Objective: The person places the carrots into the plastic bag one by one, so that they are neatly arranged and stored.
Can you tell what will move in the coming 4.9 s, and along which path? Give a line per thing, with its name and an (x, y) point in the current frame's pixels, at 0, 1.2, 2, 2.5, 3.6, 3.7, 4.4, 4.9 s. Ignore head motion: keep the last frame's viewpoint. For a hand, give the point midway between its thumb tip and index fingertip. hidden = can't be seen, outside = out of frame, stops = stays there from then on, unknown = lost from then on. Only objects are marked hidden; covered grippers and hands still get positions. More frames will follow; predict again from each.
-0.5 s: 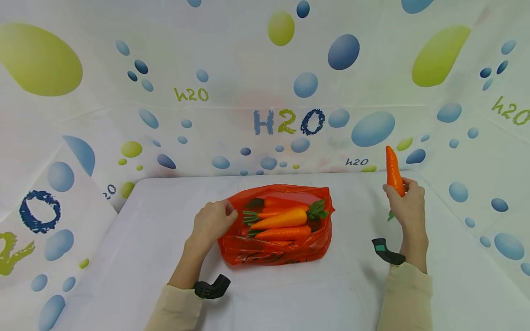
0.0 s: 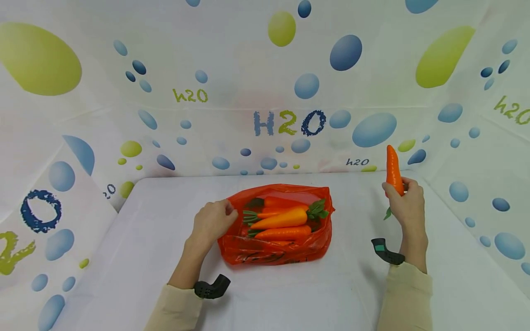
orange carrot: (394, 172) (396, 180) (400, 180) (399, 179) (398, 185) (398, 185) (380, 187) (373, 184)
left hand: (226, 215) (226, 224) (227, 224) (226, 223) (226, 229) stops
right hand: (389, 181) (393, 190) (395, 188) (394, 187) (393, 193) (393, 193) (375, 194) (369, 192)

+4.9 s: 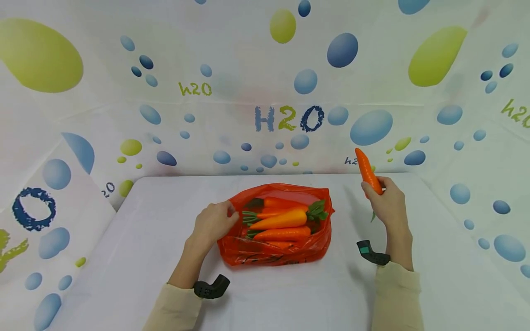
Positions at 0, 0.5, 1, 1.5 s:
orange carrot: (368, 172) (364, 163) (350, 162) (324, 168)
right hand: (364, 180) (363, 173) (349, 171) (324, 175)

